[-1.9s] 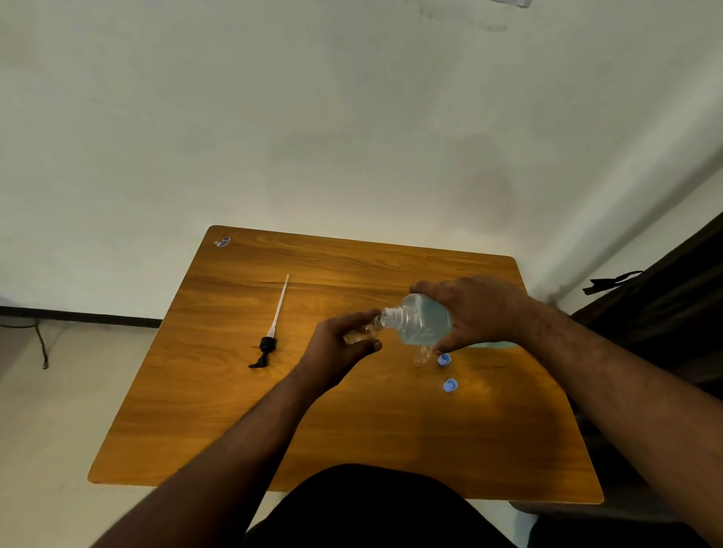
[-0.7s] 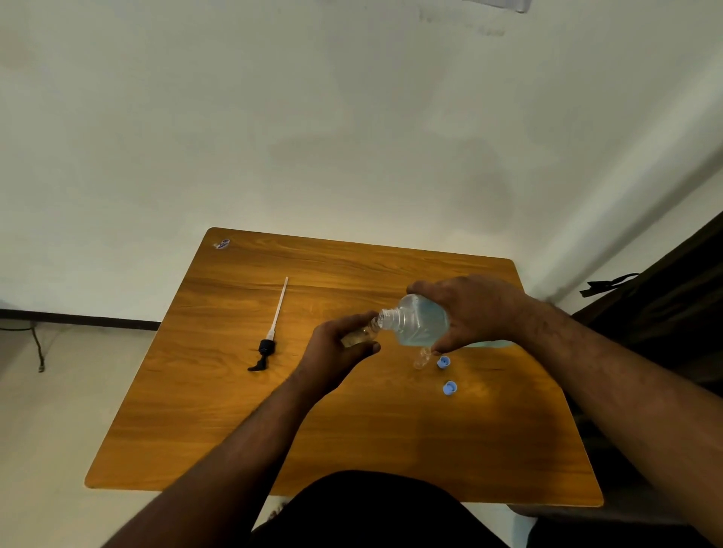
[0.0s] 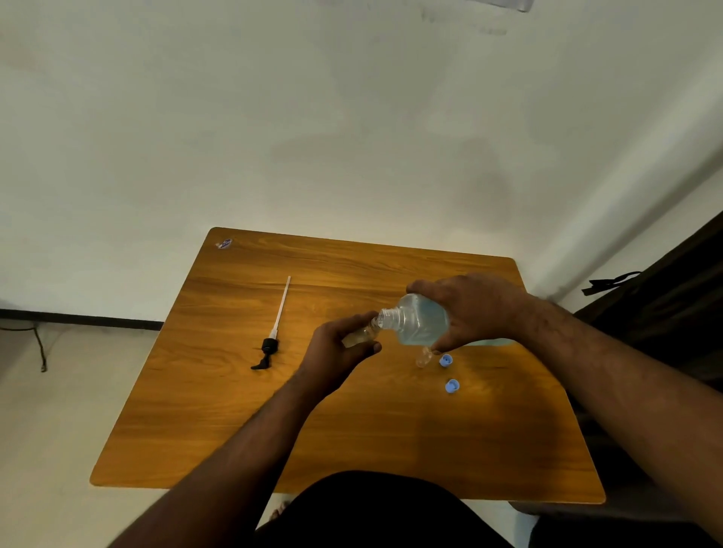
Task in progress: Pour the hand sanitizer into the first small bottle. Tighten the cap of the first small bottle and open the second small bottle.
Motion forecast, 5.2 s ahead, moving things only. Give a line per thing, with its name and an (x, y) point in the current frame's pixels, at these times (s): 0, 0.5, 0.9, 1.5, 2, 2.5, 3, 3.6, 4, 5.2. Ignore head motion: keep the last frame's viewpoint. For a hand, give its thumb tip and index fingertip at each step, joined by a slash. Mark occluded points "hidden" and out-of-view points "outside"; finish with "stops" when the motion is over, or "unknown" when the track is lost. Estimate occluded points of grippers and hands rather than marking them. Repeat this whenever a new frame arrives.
large clear sanitizer bottle: (435, 320) (434, 320) (435, 319) (433, 315) (432, 312) (431, 313) (431, 314) (430, 320) (415, 331) (407, 338)
small clear bottle: (360, 334) (360, 335) (363, 335) (362, 331) (361, 328) (360, 330) (361, 330) (364, 327) (358, 313) (388, 368)
left hand: (378, 347)/(376, 310) (377, 347)/(376, 312) (381, 346)/(377, 311) (380, 343)/(377, 309) (379, 339)/(376, 306) (377, 341)/(374, 307) (377, 341)/(374, 308) (384, 338)/(381, 305) (371, 324)/(369, 297) (400, 380)/(398, 354)
right hand: (426, 347)/(402, 281) (427, 349)/(402, 283) (429, 347)/(403, 282) (427, 342)/(402, 276) (426, 340)/(401, 275) (425, 341)/(401, 277) (425, 343)/(402, 279) (422, 348)/(410, 280) (396, 348)/(412, 287) (418, 366)/(416, 317)

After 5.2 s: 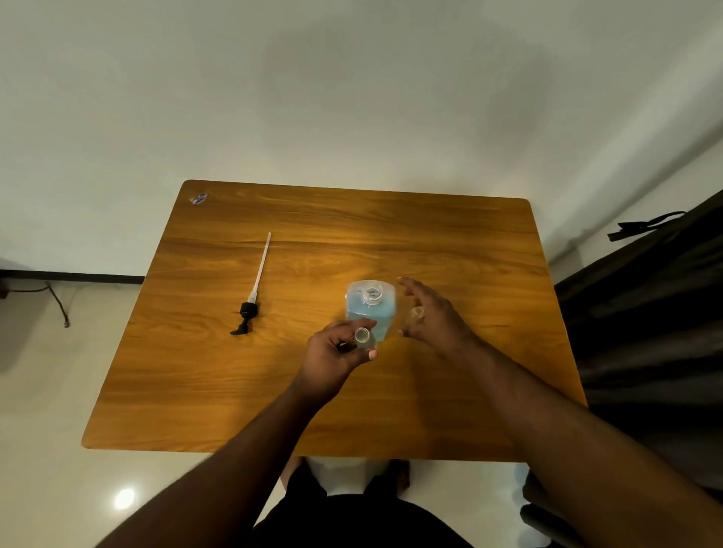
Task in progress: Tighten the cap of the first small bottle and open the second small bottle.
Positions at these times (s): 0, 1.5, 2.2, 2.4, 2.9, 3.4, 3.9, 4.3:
small clear bottle: (361, 340) (413, 319) (406, 311) (406, 309) (417, 310) (436, 314) (449, 332) (476, 322)
small blue bottle cap: hidden (438, 305) (419, 292) (418, 291) (429, 307) (450, 305) (465, 324) (491, 316)
left hand: (375, 353)/(373, 325) (419, 341)/(418, 302) (417, 327)/(414, 284) (411, 327)/(413, 292) (426, 330)/(426, 288) (445, 336)/(451, 296) (461, 347)/(469, 317) (446, 345)/(430, 287)
right hand: (400, 334)/(400, 279) (445, 321)/(429, 287) (413, 327)/(390, 258) (396, 307)/(430, 295) (418, 291)/(435, 272) (441, 323)/(436, 290) (454, 329)/(471, 324) (490, 320)/(490, 311)

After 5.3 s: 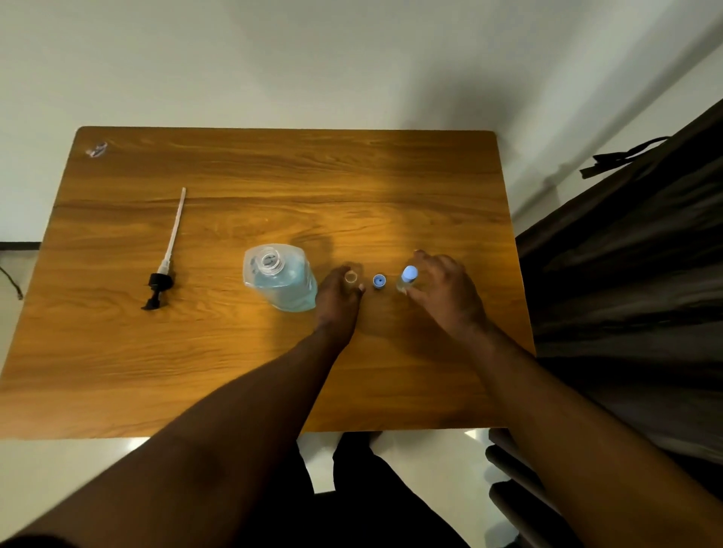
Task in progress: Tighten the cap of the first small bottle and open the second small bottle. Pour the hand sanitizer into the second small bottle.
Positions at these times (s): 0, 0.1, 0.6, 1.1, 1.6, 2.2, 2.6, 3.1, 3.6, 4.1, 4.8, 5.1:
large clear sanitizer bottle: (282, 278) (282, 278) (282, 278) (272, 280) (268, 260) (296, 182) (291, 165) (287, 142) (279, 134) (276, 126) (273, 119) (272, 115)
small clear bottle: (351, 281) (353, 284) (253, 316) (168, 297) (175, 271) (217, 257) (198, 251) (205, 242) (200, 239) (204, 236) (203, 237) (199, 240)
left hand: (363, 284)/(349, 266) (364, 287)/(355, 266) (275, 325)/(267, 301) (191, 305)/(181, 284) (192, 285)/(184, 254) (234, 287)/(231, 225) (221, 278)/(201, 202) (220, 266)/(209, 195) (217, 260)/(205, 195) (218, 261)/(209, 196) (218, 260)/(208, 195) (217, 260)/(201, 191)
right hand: (405, 287)/(418, 250) (407, 284)/(418, 248) (301, 309)/(312, 244) (239, 298)/(275, 245) (238, 293)/(259, 223) (259, 234)/(242, 148) (256, 221)/(230, 131) (254, 208)/(221, 115) (252, 201)/(209, 107) (254, 194)/(202, 104) (253, 191)/(198, 103) (255, 188)/(193, 102)

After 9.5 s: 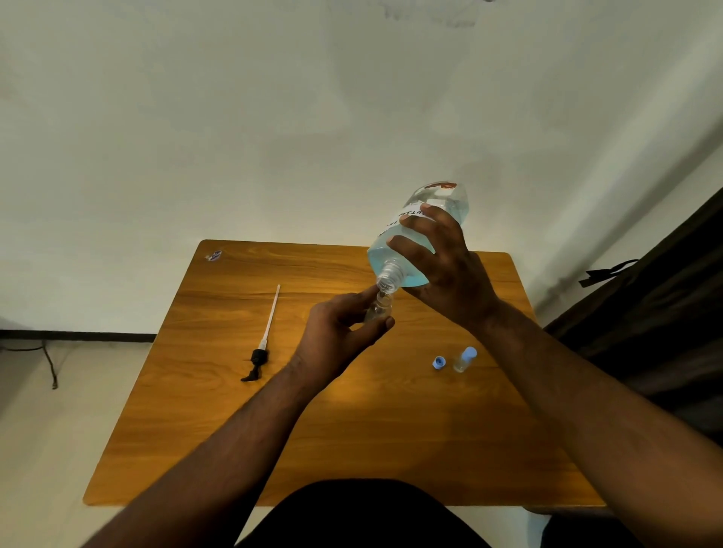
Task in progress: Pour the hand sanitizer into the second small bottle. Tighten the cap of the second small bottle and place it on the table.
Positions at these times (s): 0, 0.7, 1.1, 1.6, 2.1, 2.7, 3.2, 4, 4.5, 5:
large clear sanitizer bottle: (418, 235) (415, 235) (416, 235) (415, 237) (416, 244) (413, 305) (405, 342) (409, 352) stops
small clear bottle: (378, 306) (376, 309) (377, 309) (376, 310) (378, 308) (373, 313) (380, 327) (414, 341) (415, 348) (409, 352)
small blue bottle cap: (438, 362) (438, 362) (438, 362) (438, 362) (438, 362) (438, 362) (439, 362) (440, 362) (431, 399) (462, 343)
left hand: (389, 320)/(381, 276) (387, 320)/(379, 278) (386, 321)/(378, 279) (387, 321)/(378, 278) (388, 321)/(380, 279) (383, 326)/(377, 291) (387, 340)/(381, 332) (423, 354)/(415, 338) (421, 362)/(415, 343) (420, 363)/(411, 346)
right hand: (400, 275)/(393, 233) (398, 277)/(391, 233) (400, 277)/(390, 234) (398, 276)/(390, 233) (395, 281)/(397, 232) (394, 313)/(422, 266) (386, 356)/(408, 314) (443, 389)/(437, 348) (432, 400)/(425, 396) (453, 353)/(450, 325)

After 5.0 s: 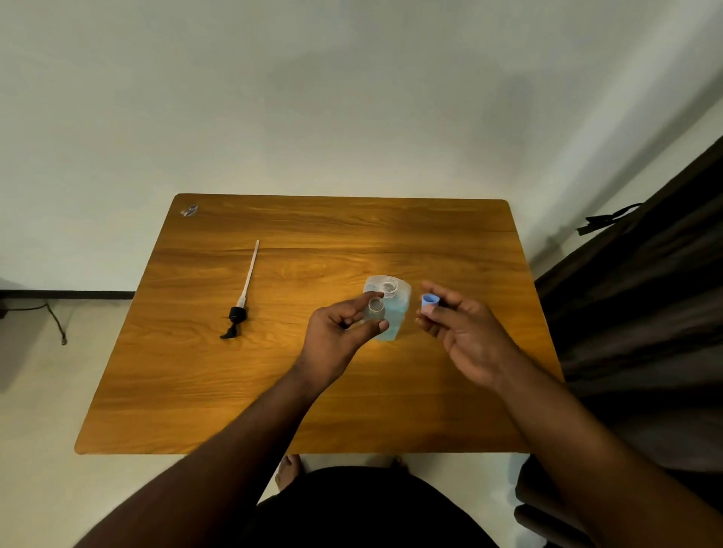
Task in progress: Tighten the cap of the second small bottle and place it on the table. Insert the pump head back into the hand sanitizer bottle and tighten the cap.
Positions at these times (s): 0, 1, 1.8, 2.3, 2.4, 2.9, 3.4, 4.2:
small clear bottle: (375, 311) (375, 303) (380, 300) (403, 303) (409, 305) (467, 326) (455, 335) hidden
small blue bottle cap: (429, 302) (377, 292) (384, 289) (411, 292) (419, 295) (479, 318) (461, 326) (467, 323)
left hand: (385, 323)/(379, 305) (384, 311)/(381, 283) (390, 308)/(389, 283) (415, 314)/(418, 291) (424, 315)/(424, 287) (453, 353)/(436, 301) (429, 353)/(423, 319) (388, 346)/(379, 326)
right hand: (421, 312)/(421, 282) (376, 296)/(372, 286) (378, 296)/(382, 283) (408, 295)/(405, 285) (416, 298)/(417, 290) (473, 328)/(475, 319) (454, 334)/(459, 326) (392, 311)/(394, 292)

